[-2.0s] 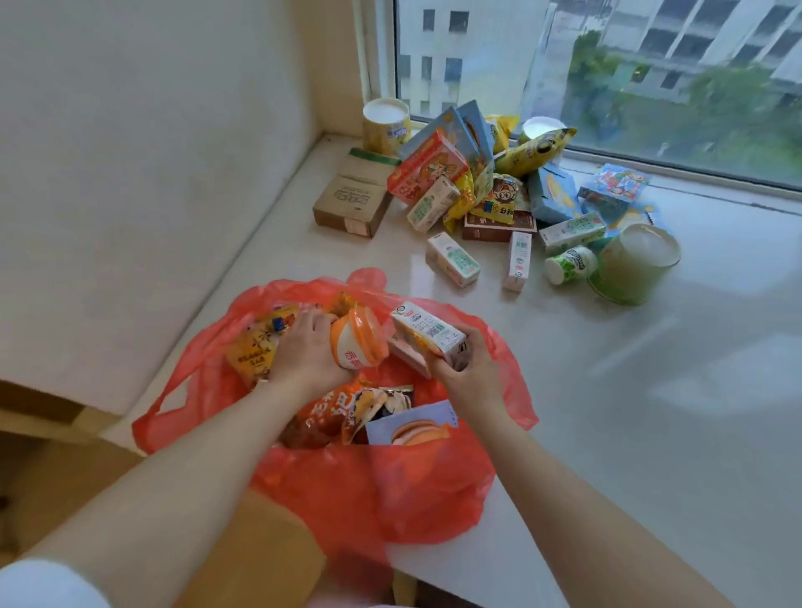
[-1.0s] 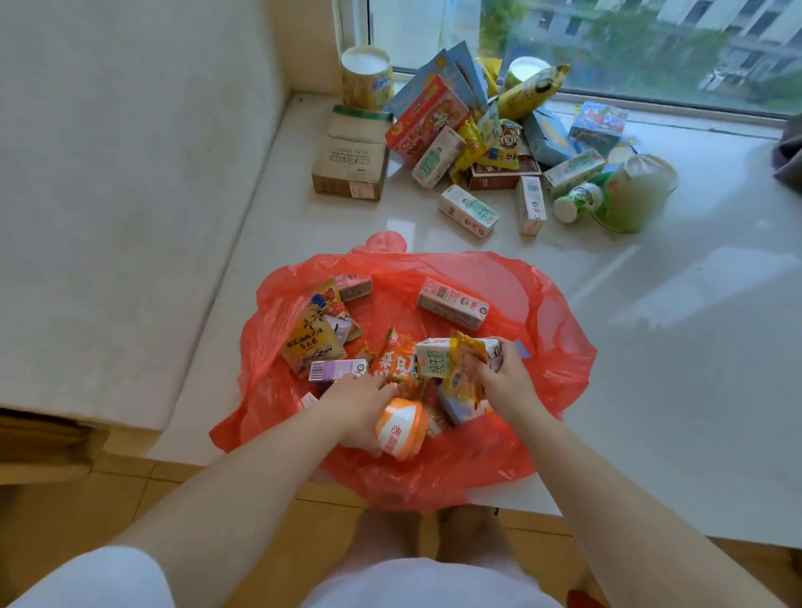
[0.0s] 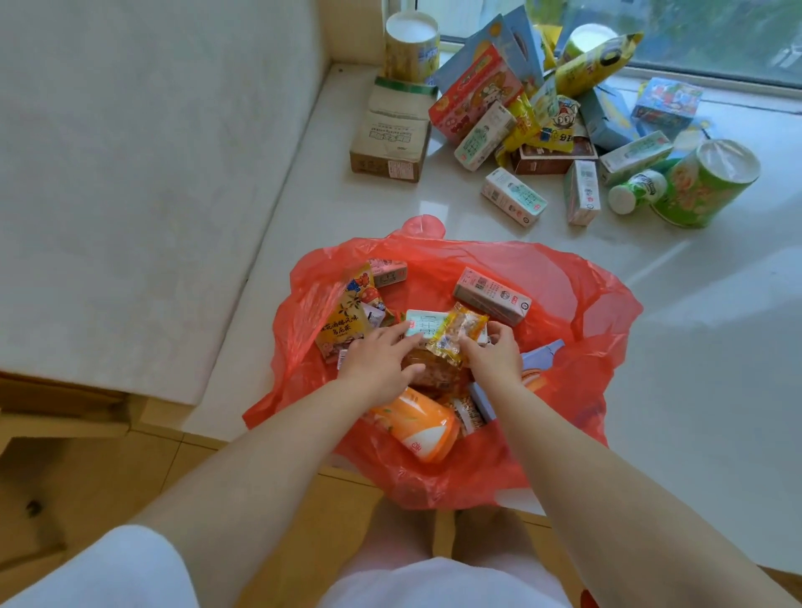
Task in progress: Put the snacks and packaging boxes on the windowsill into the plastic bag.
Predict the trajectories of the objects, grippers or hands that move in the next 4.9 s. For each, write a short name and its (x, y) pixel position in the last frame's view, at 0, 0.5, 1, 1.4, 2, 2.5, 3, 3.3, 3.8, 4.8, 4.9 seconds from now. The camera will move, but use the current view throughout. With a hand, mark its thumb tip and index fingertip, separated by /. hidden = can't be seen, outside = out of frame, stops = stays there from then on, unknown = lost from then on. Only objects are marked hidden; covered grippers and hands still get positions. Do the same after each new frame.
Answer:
white and green milk carton: (514, 197) (514, 197) (514, 197) (514, 197) (512, 206) (518, 185) (476, 202) (437, 264) (409, 292) stops
white and green milk carton: (581, 192) (581, 192) (581, 192) (581, 192) (577, 184) (582, 193) (552, 189) (515, 260) (491, 312) (519, 332) (519, 332)
left hand: (423, 359)/(422, 328) (466, 314)/(458, 275) (527, 235)/(523, 201) (519, 201)/(528, 180) (514, 219)/(521, 193) (534, 197)/(507, 185) (495, 194)/(468, 197) (452, 273)/(425, 257) (418, 302)/(391, 278) (533, 261)/(533, 233) (550, 254)/(555, 223)
right hand: (459, 334)/(487, 323) (501, 301)/(507, 276) (581, 240)/(576, 226) (585, 209)/(582, 200) (567, 197)/(588, 192) (573, 197)/(580, 200) (543, 199)/(552, 196) (515, 278)/(530, 270) (495, 331)/(510, 312) (579, 281)/(578, 259) (601, 274)/(600, 253)

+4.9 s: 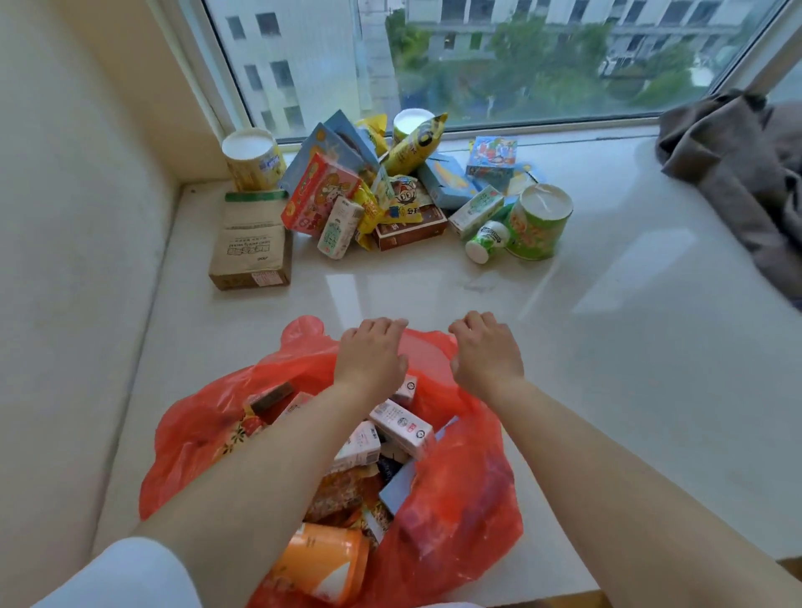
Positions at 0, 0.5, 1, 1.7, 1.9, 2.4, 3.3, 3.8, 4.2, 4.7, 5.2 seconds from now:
red plastic bag: (351, 476) (351, 476) (351, 476) (351, 476) (351, 476) (351, 476) (351, 476) (351, 476) (351, 476) (360, 461) (344, 470)
green and white gum bottle: (487, 242) (487, 242) (493, 238) (489, 254) (487, 260) (468, 275) (266, 455) (273, 465) (291, 470) (273, 476) (273, 476)
green noodle cup: (538, 222) (538, 222) (531, 221) (528, 233) (529, 254) (512, 281) (342, 437) (358, 478) (376, 465) (394, 447) (440, 452)
left hand: (403, 346)/(402, 312) (493, 261)/(483, 238) (496, 243)/(487, 214) (494, 267)/(484, 233) (494, 271)/(483, 234) (489, 286)/(446, 244) (293, 458)/(236, 412) (269, 486)/(255, 419) (310, 463)/(296, 414) (390, 502)/(407, 418) (417, 497)/(444, 430)
right hand: (455, 349)/(451, 326) (541, 267)/(537, 245) (527, 217)/(539, 191) (513, 231)/(526, 194) (516, 253)/(526, 214) (507, 276)/(526, 222) (325, 443)/(344, 365) (340, 515)/(341, 432) (340, 485)/(363, 413) (423, 499)/(443, 476) (480, 446)/(471, 451)

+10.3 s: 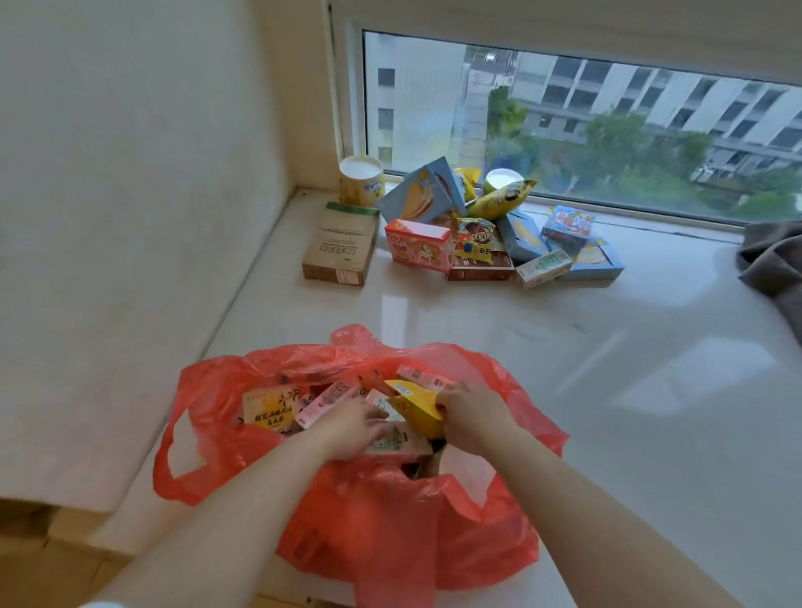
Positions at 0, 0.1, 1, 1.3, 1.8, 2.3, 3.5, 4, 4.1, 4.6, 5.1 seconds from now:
white and green milk carton: (395, 440) (396, 462) stops
yellow chip bag: (421, 409) (414, 416) (438, 434) stops
brown cardboard box with green stripe: (341, 244) (341, 244) (341, 244) (341, 244) (344, 243) (352, 254) (335, 260) (364, 356) (360, 368) (350, 383) (299, 371)
red cartoon snack box: (419, 246) (419, 246) (419, 246) (419, 246) (412, 242) (391, 261) (426, 318) (473, 385) (479, 393) (502, 366) (494, 364)
left hand: (390, 424)/(388, 408) (355, 376)/(365, 372) (319, 283)/(328, 269) (337, 255)/(331, 250) (328, 250)/(313, 238) (351, 254)/(332, 261) (300, 279)/(287, 264) (306, 391)/(297, 347) (304, 396)/(301, 356) (315, 407)/(336, 364) (254, 394)/(292, 366)
right hand: (451, 410)/(442, 404) (415, 426)/(413, 393) (374, 318)/(382, 313) (394, 267)/(398, 264) (415, 236)/(420, 220) (381, 254)/(397, 251) (419, 303)/(432, 308) (454, 370)/(477, 368) (466, 383)/(484, 377) (499, 357)/(520, 359) (489, 354)/(511, 352)

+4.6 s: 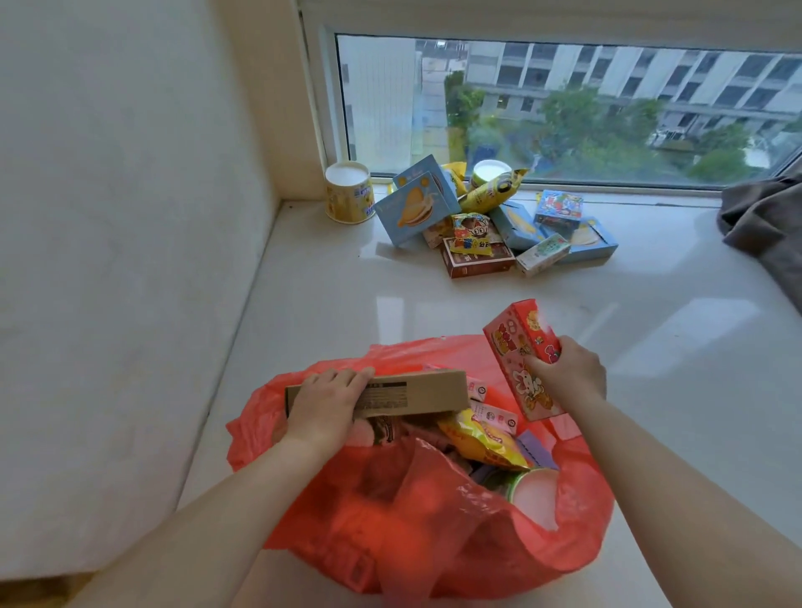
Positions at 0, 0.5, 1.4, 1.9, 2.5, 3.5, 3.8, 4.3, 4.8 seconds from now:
red plastic bag: (426, 476) (426, 476) (429, 465) (383, 366) stops
brown cardboard box with green stripe: (376, 396) (320, 391) (354, 387) stops
red cartoon snack box: (528, 360) (520, 359) (358, 467) stops
light blue biscuit box: (412, 208) (412, 208) (412, 208) (412, 208) (412, 208) (417, 209) (419, 229) (399, 236) (377, 258)
colorful cartoon snack packets: (471, 234) (471, 234) (471, 234) (471, 234) (471, 234) (466, 236) (467, 236) (472, 233) (449, 249)
left hand: (351, 428)/(365, 381) (284, 423)/(317, 388) (274, 537)/(293, 543) (332, 393)/(333, 389) (458, 273)/(450, 271) (420, 217)/(394, 188) (424, 231)/(411, 235) (401, 237)/(388, 249) (376, 252)/(366, 280)
right hand: (527, 352)/(546, 351) (517, 351)/(537, 345) (352, 463)/(355, 439) (367, 384)/(369, 386) (488, 273)/(481, 280) (454, 229)/(485, 226) (459, 230)/(479, 227) (462, 230)/(481, 225) (439, 253)/(447, 247)

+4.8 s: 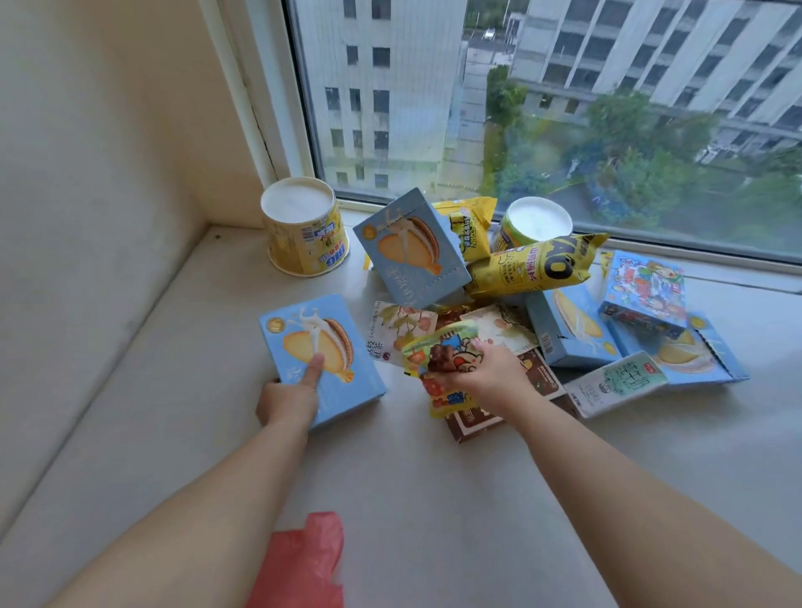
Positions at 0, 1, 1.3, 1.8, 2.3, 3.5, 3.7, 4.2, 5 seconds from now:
light blue biscuit box: (322, 357) (319, 366) (320, 368) (322, 375) (296, 435) outside outside outside outside
colorful cartoon snack packets: (447, 365) (408, 382) (415, 387) (410, 405) (455, 467) outside outside outside outside
dark brown snack box: (504, 395) (515, 422) stops
left hand: (319, 350)/(301, 391) (318, 362)/(296, 400) (319, 361)/(295, 403) (321, 369)/(296, 409) (280, 435)/(235, 447) outside outside outside outside
right hand: (425, 379)/(446, 357) (394, 388)/(428, 365) (403, 386)/(444, 371) (392, 410)/(425, 376) (425, 493)/(472, 447) outside outside outside outside

